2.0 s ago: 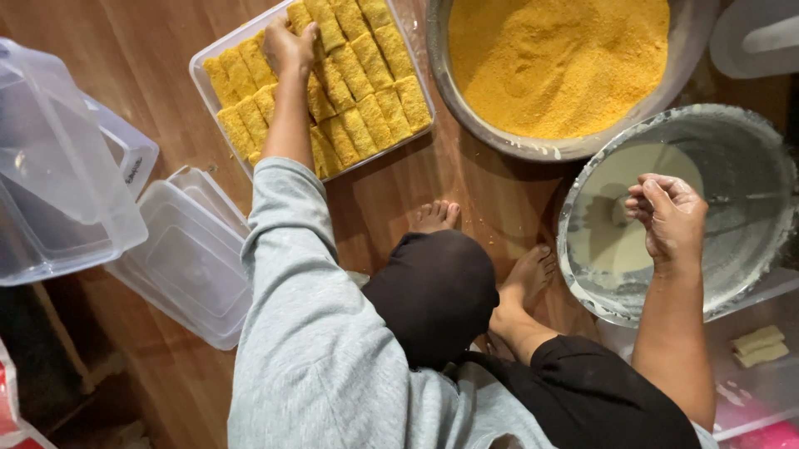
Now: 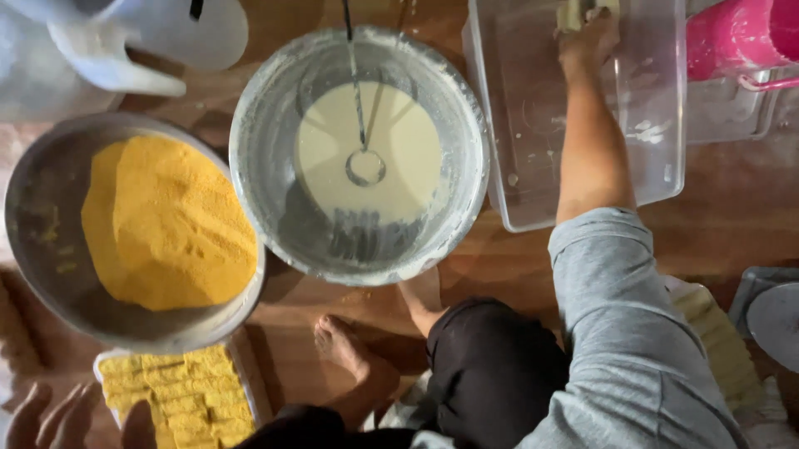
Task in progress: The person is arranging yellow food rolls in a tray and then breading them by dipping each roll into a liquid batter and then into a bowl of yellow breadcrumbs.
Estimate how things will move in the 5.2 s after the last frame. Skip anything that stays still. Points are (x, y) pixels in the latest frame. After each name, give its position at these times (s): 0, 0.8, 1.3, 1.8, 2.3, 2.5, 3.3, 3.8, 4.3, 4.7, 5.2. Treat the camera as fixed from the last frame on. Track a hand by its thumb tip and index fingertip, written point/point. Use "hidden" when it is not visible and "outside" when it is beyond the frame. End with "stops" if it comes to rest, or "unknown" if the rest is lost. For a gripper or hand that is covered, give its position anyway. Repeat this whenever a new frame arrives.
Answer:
food roll: (597, 16) (348, 177) (342, 208) (308, 201) (305, 204) (314, 197) (331, 208) (355, 200) (227, 221) (116, 269) (116, 269)
left hand: (135, 414)/(86, 398) (192, 446)/(157, 429) outside/(143, 437) outside/(140, 448) outside outside outside outside outside (69, 341)/(65, 330) (93, 220)/(115, 217)
right hand: (587, 14)/(589, 9) (361, 176)/(363, 172) (355, 218)/(351, 200) (290, 192)/(309, 195) (302, 181)/(295, 172) (292, 191)/(303, 185) (297, 167)/(306, 195) (333, 172)/(336, 185) (224, 222)/(243, 217) (147, 212)/(165, 210) (255, 196)/(263, 199)

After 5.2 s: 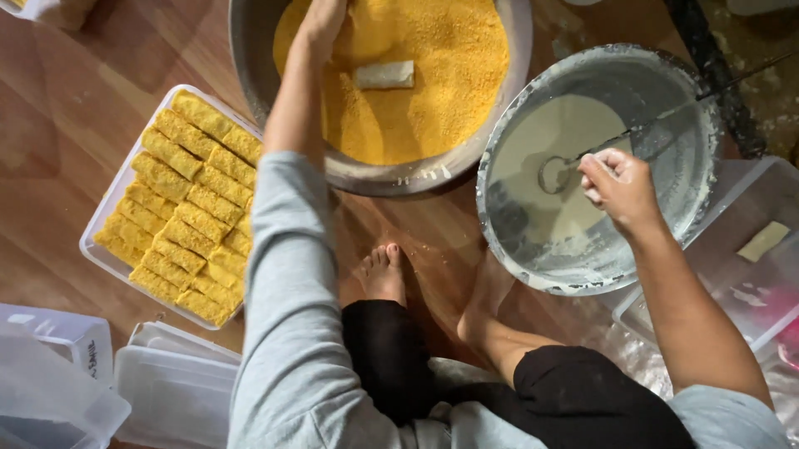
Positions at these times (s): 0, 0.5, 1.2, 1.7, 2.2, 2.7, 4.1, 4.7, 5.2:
food roll: (385, 76) (385, 76) (396, 88) (368, 78) (366, 68) (311, 123) (130, 196) (136, 190) (140, 191)
left hand: outside/(355, 5) outside/(376, 36) (403, 116)/(402, 80) (374, 69)/(356, 66) (365, 68)/(366, 60) (322, 130)/(304, 105) (138, 204)/(103, 198) (150, 192)/(142, 197) (165, 188)/(142, 196)
right hand: (587, 162)/(585, 170) (598, 158)/(597, 166) (594, 158)/(592, 168) (592, 157)/(593, 165) (588, 165)/(589, 173) (542, 168)/(544, 171) (520, 165)/(521, 172) (525, 164)/(528, 169) (527, 163)/(530, 169)

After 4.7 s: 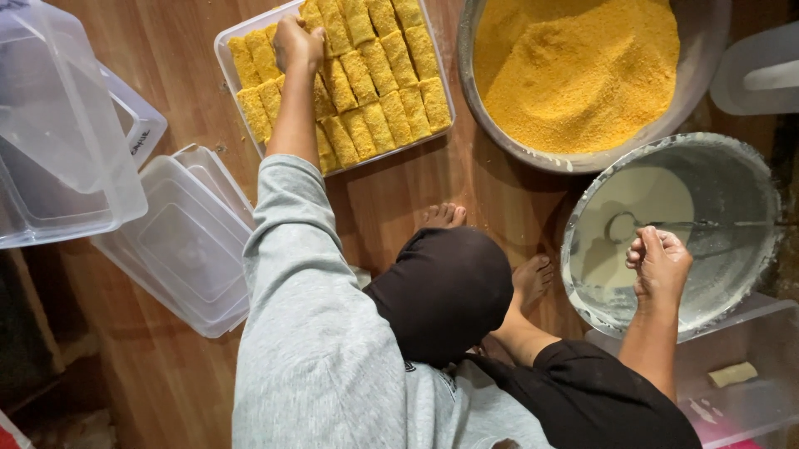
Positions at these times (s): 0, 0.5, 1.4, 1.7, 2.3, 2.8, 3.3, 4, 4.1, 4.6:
left hand: (319, 31)/(307, 29) (333, 38)/(312, 29) (322, 24)/(311, 14) (299, 8)/(319, 27) (363, 22)/outside (458, 54)/(471, 19) outside (731, 228)/(757, 218) (733, 231)/(758, 220) (732, 230)/(752, 222)
right hand: (649, 228)/(646, 234) (650, 228)/(648, 234) (653, 233)/(651, 238) (654, 232)/(650, 237) (648, 241)/(647, 242) (663, 258)/(667, 254) (790, 411)/(791, 408) (722, 389)/(730, 394) (724, 396)/(732, 398) (742, 373)/(742, 382)

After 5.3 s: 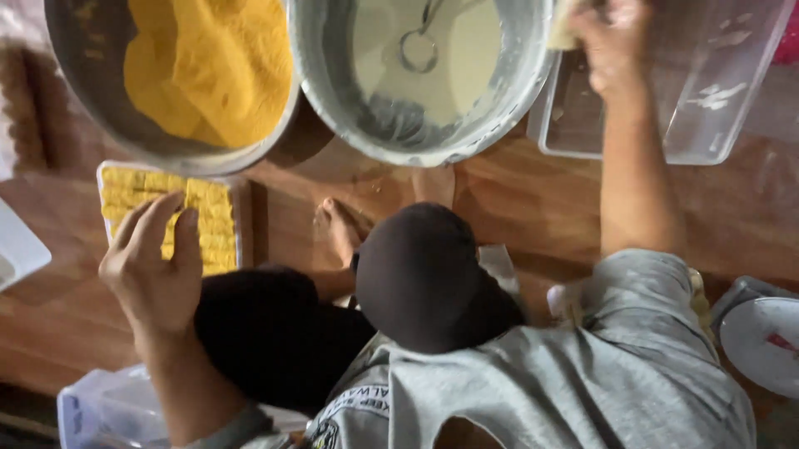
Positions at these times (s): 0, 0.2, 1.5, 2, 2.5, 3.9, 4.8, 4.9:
food roll: (564, 24) (423, 80) (377, 111) (376, 80) (372, 97) (392, 97) (276, 90) (214, 84)
left hand: (186, 215)/(174, 196) (180, 248)/(162, 229) (136, 312)/(110, 298) (127, 346)/(105, 333) (129, 359)/(108, 345) (144, 355)/(123, 337) (136, 323)/(134, 304) (153, 275)/(157, 249)
right hand: (567, 18)/outside (424, 89)/(429, 67) (372, 117)/(367, 104) (353, 103)/(361, 90) (351, 79)/(347, 89) (353, 121)/(359, 109) (253, 128)/(255, 124) (173, 118)/(185, 113)

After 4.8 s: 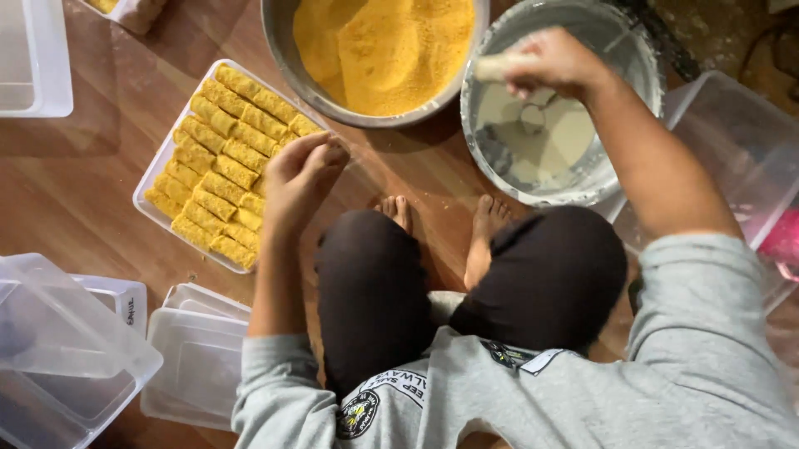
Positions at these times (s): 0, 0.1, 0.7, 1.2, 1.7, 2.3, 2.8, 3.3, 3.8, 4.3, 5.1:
food roll: (502, 67) (458, 32) (364, 22) hidden hidden (365, 42) (383, 44) (389, 32) (259, 67) (174, 170) (172, 170)
left hand: (328, 150)/(332, 134) (351, 125)/(351, 110) (346, 63)/(361, 63) (357, 46)/(366, 69) (383, 53)/(362, 9) (375, 33)/(358, 36) (389, 56)/(381, 45) (390, 34)/(380, 21) (244, 70)/(254, 69) (167, 159)/(160, 162) (174, 166)/(179, 174)
right hand: (510, 74)/(506, 74) (465, 28)/(467, 31) (489, 30)/(486, 29) (523, 36)/(520, 34) (535, 32)/(531, 32) (535, 34)/(532, 33) (529, 39)/(526, 38) (522, 50)/(517, 46) (475, 62)/(473, 59) (472, 69)/(470, 67) (466, 68)/(465, 65)

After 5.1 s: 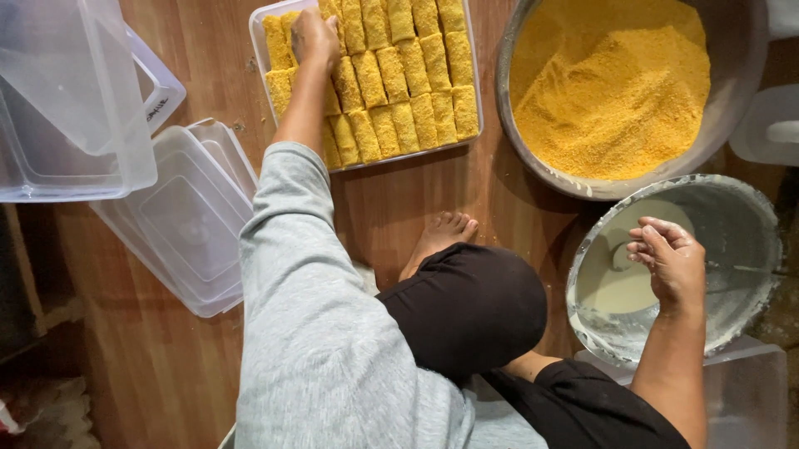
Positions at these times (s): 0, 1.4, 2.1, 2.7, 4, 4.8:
left hand: (330, 20)/(328, 33) (348, 29)/outside (390, 36)/(356, 15) (372, 38)/(332, 26) (381, 131)/(379, 118) (400, 168)/(415, 177)
right hand: (649, 228)/(646, 221) (649, 226)/(645, 219) (645, 225)/(642, 219) (647, 228)/(643, 221) (718, 265)/(721, 257) (688, 274)/(697, 262)

